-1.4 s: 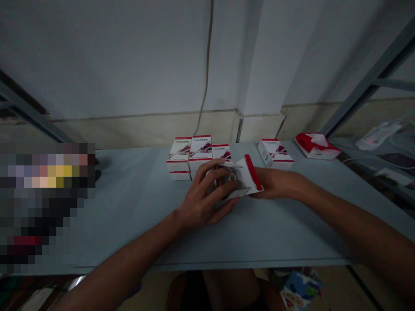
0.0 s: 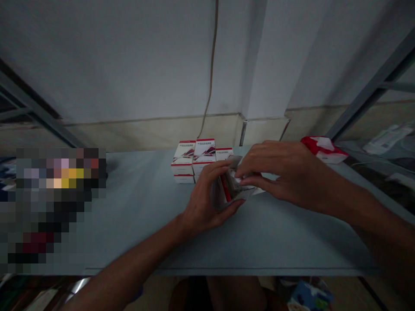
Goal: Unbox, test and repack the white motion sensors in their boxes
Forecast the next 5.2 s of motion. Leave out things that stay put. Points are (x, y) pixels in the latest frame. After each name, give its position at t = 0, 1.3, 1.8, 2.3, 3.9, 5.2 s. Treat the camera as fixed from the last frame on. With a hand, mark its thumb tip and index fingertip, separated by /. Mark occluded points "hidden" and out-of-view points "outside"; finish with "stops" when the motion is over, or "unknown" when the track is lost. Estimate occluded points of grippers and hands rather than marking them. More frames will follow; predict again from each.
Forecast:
red and white sensor box: (228, 185) (218, 181) (208, 183) (210, 188) (234, 153) (240, 155)
left hand: (244, 204)/(232, 170) (232, 195)/(215, 163) (233, 197)/(211, 160) (204, 171)/(206, 162) (200, 157)/(190, 149) (207, 176)/(204, 151)
right hand: (239, 179)/(237, 182) (230, 189)/(220, 179) (217, 209)/(201, 179) (226, 231)/(193, 180) (224, 174)/(224, 152) (268, 155)/(278, 140)

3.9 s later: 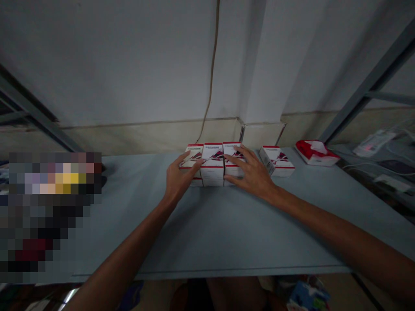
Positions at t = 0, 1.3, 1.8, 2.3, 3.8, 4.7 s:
red and white sensor box: (277, 162) (271, 159) (286, 140) (287, 150) (234, 178) (231, 176)
left hand: (201, 161)/(191, 152) (207, 179)/(204, 155) (208, 179)/(211, 154) (212, 179)/(211, 155) (218, 189)/(235, 173) (216, 187)/(236, 178)
right hand: (224, 177)/(224, 156) (265, 159)/(275, 144) (277, 143)/(303, 116) (266, 179)/(315, 135) (264, 181)/(248, 173) (244, 182)/(240, 165)

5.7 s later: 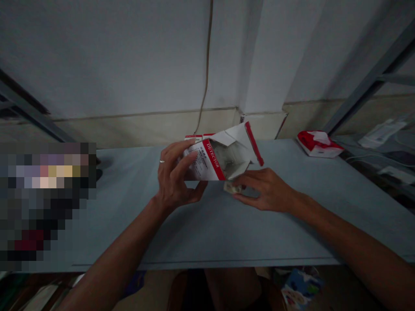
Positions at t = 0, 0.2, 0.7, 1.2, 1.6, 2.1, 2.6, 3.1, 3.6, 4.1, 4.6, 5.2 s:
red and white sensor box: (217, 157) (216, 157) (234, 173) (235, 173) (202, 198) (180, 192) stops
white motion sensor: hidden hidden hidden hidden (276, 176) (248, 193) (250, 195) (250, 193) (255, 191) stops
clear plastic bag: hidden hidden hidden hidden (276, 176) (249, 193) (250, 195) (250, 193) (255, 191) (253, 189) (252, 189) (255, 190)
left hand: (208, 175)/(199, 153) (207, 172)/(202, 153) (217, 182)/(235, 172) (218, 186)/(238, 177) (187, 209)/(200, 189) unknown
right hand: (236, 196)/(233, 189) (237, 196)/(231, 189) (246, 175)/(238, 166) (250, 166)/(248, 166) (294, 156)/(298, 160) (272, 189)/(272, 192) (268, 184)/(268, 193) (249, 200)/(250, 180) (256, 199)/(251, 180) (252, 198)/(250, 180) (260, 192)/(252, 178) (271, 189)/(264, 172)

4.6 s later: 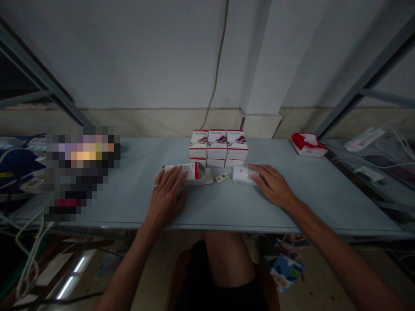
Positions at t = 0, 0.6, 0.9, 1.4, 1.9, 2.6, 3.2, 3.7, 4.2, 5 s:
white motion sensor: (246, 175) (248, 177) (255, 177) (248, 168) (258, 182) (253, 190) (241, 177) (200, 169) (202, 163) (211, 147)
clear plastic bag: (246, 175) (249, 177) (255, 176) (247, 169) (238, 169) hidden hidden (223, 196) stops
left hand: (184, 188)/(189, 172) (184, 190)/(189, 173) (190, 189)/(199, 173) (228, 164)/(224, 179) (222, 150)/(219, 166) (240, 212)/(227, 172) (237, 197)/(231, 165) (193, 184)/(185, 159) (184, 162)/(190, 155) (192, 141)/(209, 143)
right hand: (253, 177)/(247, 167) (261, 175)/(257, 162) (256, 183)/(254, 167) (257, 183)/(255, 162) (271, 172)/(262, 174) (277, 182)/(264, 171) (268, 189)/(265, 193) (330, 177)/(333, 190) (331, 165)/(333, 172) (319, 133)/(315, 131)

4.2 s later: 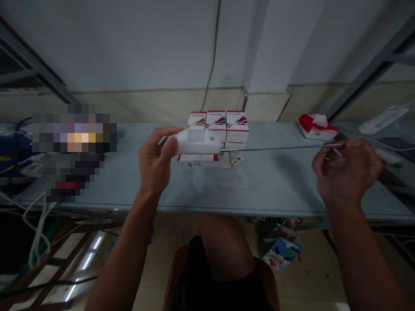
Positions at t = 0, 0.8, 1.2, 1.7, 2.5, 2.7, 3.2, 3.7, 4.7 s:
white motion sensor: (195, 142) (208, 127) (216, 130) (240, 136) (253, 157) (244, 155) (247, 142) (242, 147) (262, 145)
clear plastic bag: (221, 181) (221, 181) (221, 181) (221, 181) (215, 181) (218, 177) (233, 170) (237, 165) (261, 146)
left hand: (174, 139)/(183, 133) (182, 115)/(205, 121) (194, 116)/(215, 145) (223, 129)/(230, 123) (238, 159)/(238, 161) (237, 151)/(235, 147) (241, 152)/(237, 126) (243, 156)/(241, 129) (219, 165)/(225, 163)
right hand: (344, 142)/(346, 150) (332, 108)/(328, 105) (260, 128)/(254, 130) (256, 134)/(253, 122) (254, 136)/(247, 147) (252, 137)/(241, 145) (250, 149)/(258, 120) (252, 148)/(254, 133) (273, 123)/(274, 132)

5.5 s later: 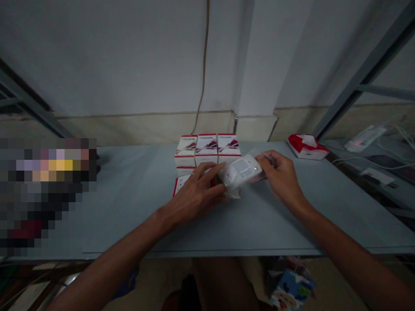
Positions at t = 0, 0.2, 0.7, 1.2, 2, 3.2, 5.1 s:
red and white sensor box: (195, 185) (196, 182) (210, 177) (204, 176) (210, 182) (216, 187) (258, 177)
white motion sensor: (241, 172) (233, 170) (231, 174) hidden hidden hidden hidden
clear plastic bag: (243, 173) (239, 170) (235, 169) hidden hidden hidden hidden
small beige mounting plate: hidden hidden hidden (248, 179) (268, 158) stops
left hand: (224, 197)/(221, 194) (225, 193)/(222, 189) (226, 190)/(219, 183) (210, 177)/(209, 172) (222, 179)/(203, 155) (219, 182)/(210, 160) unknown
right hand: (255, 156)/(257, 160) (251, 160)/(251, 164) (250, 179)/(237, 168) (253, 181)/(252, 179) (218, 171)/(207, 159) (225, 216)/(226, 156) unknown

